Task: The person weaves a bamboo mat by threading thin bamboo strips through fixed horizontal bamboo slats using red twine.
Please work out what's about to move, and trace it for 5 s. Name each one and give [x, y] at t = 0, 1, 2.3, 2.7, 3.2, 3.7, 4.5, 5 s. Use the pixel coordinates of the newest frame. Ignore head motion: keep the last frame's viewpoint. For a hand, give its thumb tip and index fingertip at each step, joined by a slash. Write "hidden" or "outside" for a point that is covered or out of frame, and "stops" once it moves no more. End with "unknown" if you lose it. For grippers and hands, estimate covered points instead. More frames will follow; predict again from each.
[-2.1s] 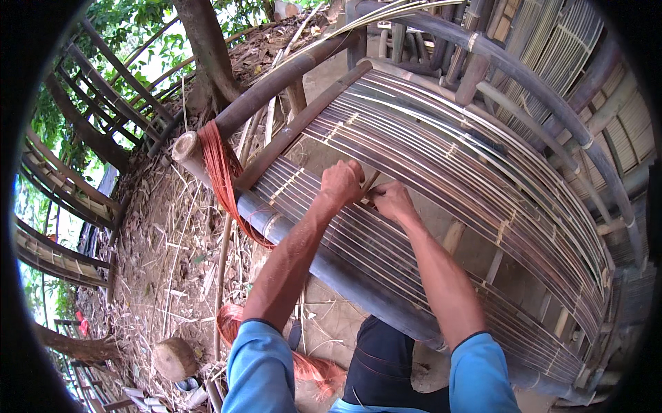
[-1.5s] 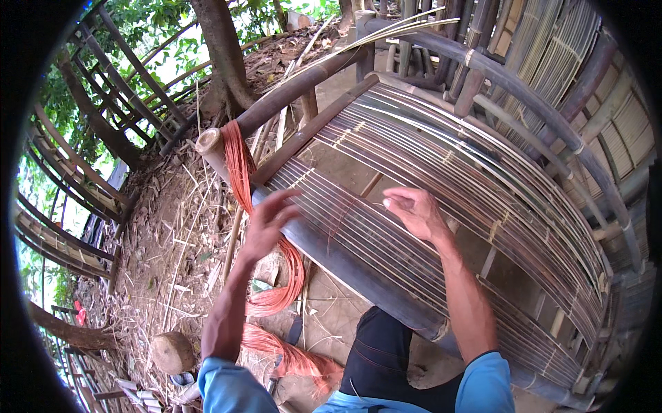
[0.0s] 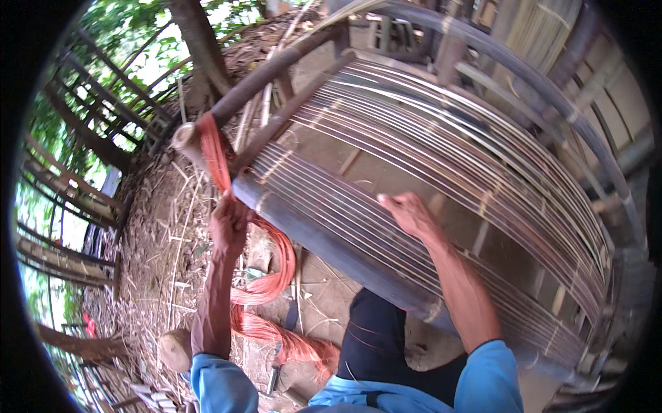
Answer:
thin red twine strand: [271, 210] [400, 284] [409, 220] [444, 226] [464, 228] [459, 244] [349, 278] [407, 299]
left hand: [224, 194]/[230, 205] [334, 298]/[342, 303] [249, 159]/[269, 140] [443, 223]/[443, 220] [464, 226]/[479, 207] [467, 253]/[471, 224] [237, 331]/[231, 324] [397, 315]/[392, 305]
right hand: [382, 194]/[396, 209] [496, 265]/[493, 266] [485, 244]/[481, 240] [463, 237]/[460, 226] [496, 246]/[487, 245] [494, 260]/[491, 255] [489, 262]/[488, 269] [486, 264]/[483, 270]

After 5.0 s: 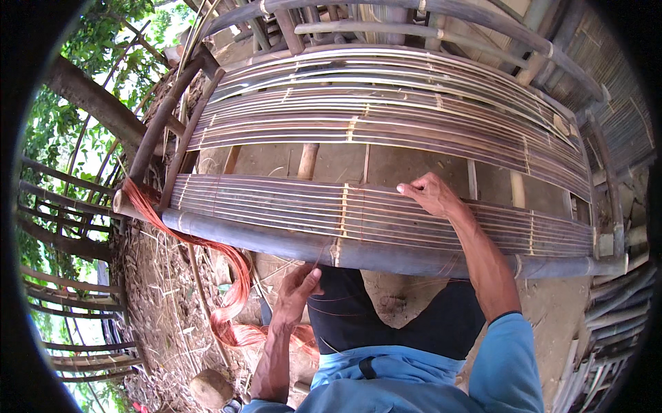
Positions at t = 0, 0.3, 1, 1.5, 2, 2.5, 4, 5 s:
thin red twine strand: [323, 253] [309, 254] [354, 211] stops
thin red twine strand: hidden hidden [467, 233] [476, 236] [445, 169] [458, 184] [439, 221] [432, 222]
left hand: [314, 271]/[315, 264] [231, 270]/[254, 298] [296, 292]/[271, 278] [432, 297]/[430, 301] [362, 165]/[354, 161] [461, 192]/[460, 183] [398, 240]/[391, 235] [384, 248]/[380, 245]
right hand: [399, 188]/[406, 196] [397, 188]/[403, 193] [496, 205]/[498, 200] [478, 227]/[484, 197] [486, 188]/[484, 188] [477, 189]/[474, 191] [482, 201]/[483, 207] [481, 199]/[484, 201]

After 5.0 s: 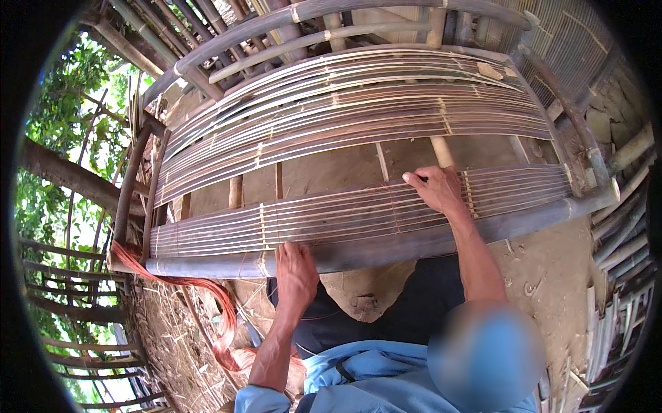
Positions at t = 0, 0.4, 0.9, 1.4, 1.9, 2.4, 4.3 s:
thin red twine strand: [357, 215] [338, 257] [332, 265] [397, 212] stops
thin red twine strand: hidden hidden hidden hidden [520, 191] [517, 196] [526, 231]
left hand: [306, 251]/[302, 249] [313, 294]/[314, 301] [301, 342]/[304, 344] [300, 303]/[290, 302] [492, 230]/[480, 222] [477, 198]/[470, 201] [500, 169]/[487, 171]
right hand: [405, 177]/[415, 178] [405, 176]/[416, 177] [356, 247]/[374, 236] [474, 176]/[478, 167] [527, 162]/[529, 168] [530, 205]/[526, 183] [572, 343]/[577, 344]

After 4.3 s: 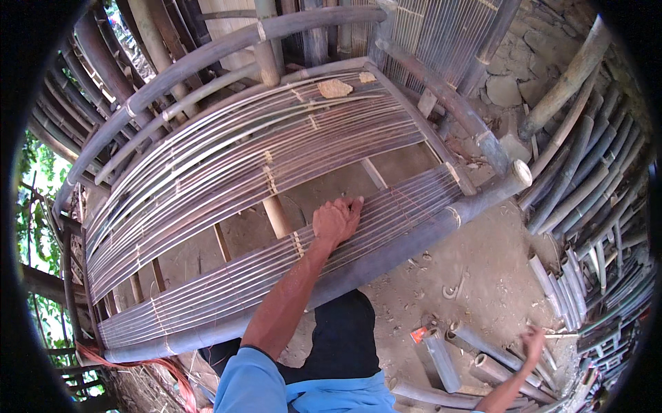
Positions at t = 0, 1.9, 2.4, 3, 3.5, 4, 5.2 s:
thin red twine strand: [434, 232] [387, 201] [382, 202] [380, 200] [335, 207] [365, 178] [453, 225]
long dark bamboo slat: [284, 191] [289, 218] [254, 239] [260, 238] [285, 226] stops
left hand: [355, 201]/[347, 204] [296, 218]/[295, 212] [252, 248]/[240, 244] [255, 249]/[244, 249] [349, 223]/[356, 213] [329, 192]/[322, 191] [355, 200]/[348, 195]
right hand: [524, 327]/[532, 325] [399, 208]/[389, 220] [387, 187]/[382, 188] [367, 191]/[368, 189] [335, 192]/[332, 184] [383, 172]/[382, 169] [570, 320]/[579, 317]

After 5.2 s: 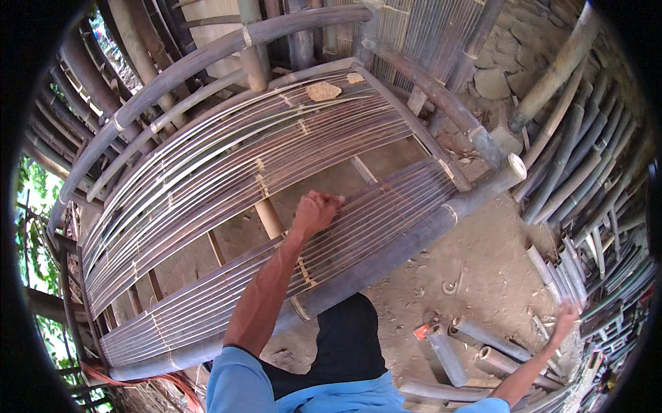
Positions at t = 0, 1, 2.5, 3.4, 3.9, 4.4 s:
thin red twine strand: hidden hidden [216, 369] [226, 247] [220, 263] [306, 235]
thin red twine strand: [440, 222] [387, 202] [389, 207] stops
left hand: [345, 204]/[336, 200] [341, 202]/[336, 213] [208, 386]/[212, 382] [215, 255]/[218, 252] [191, 267]/[190, 267] [210, 266]/[212, 265]
right hand: [563, 304]/[572, 300] [438, 173]/[425, 188] [242, 373]/[206, 339] [240, 248]/[242, 245] [279, 224]/[273, 232] [570, 293]/[561, 295]

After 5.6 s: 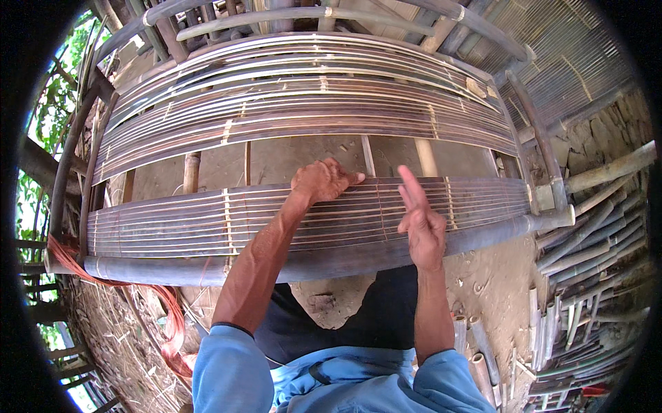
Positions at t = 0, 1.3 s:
thin red twine strand: [247, 212] [260, 245]
thin red twine strand: [388, 196] [365, 214]
left hand: [362, 177]/[335, 179] [211, 254]/[207, 255]
right hand: [417, 208]/[403, 215] [306, 268]/[310, 259]

